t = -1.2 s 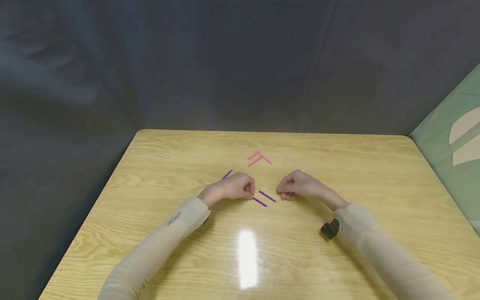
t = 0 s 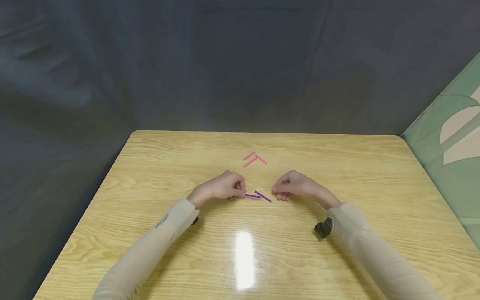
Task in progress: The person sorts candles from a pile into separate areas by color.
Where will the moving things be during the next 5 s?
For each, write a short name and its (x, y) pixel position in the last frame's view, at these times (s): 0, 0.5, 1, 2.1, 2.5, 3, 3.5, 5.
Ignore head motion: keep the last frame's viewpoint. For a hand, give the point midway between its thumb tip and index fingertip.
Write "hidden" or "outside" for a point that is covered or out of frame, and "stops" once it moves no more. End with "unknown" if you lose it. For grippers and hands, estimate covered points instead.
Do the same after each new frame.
purple candle: (252, 196) (247, 186) (238, 182) (224, 177) stops
left hand: (249, 195) (244, 189) (235, 186) (223, 182) stops

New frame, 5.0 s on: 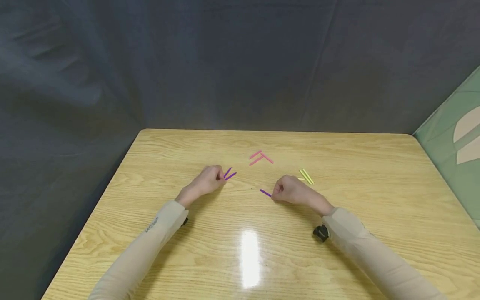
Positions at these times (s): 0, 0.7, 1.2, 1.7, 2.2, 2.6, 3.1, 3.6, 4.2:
purple candle: (268, 194) (268, 194) (267, 196) (268, 197) (269, 193) (265, 189) (257, 178) (253, 173) (245, 170)
right hand: (280, 198) (280, 197) (281, 199) (282, 200) (281, 198) (278, 194) (268, 183) (263, 178) (258, 175)

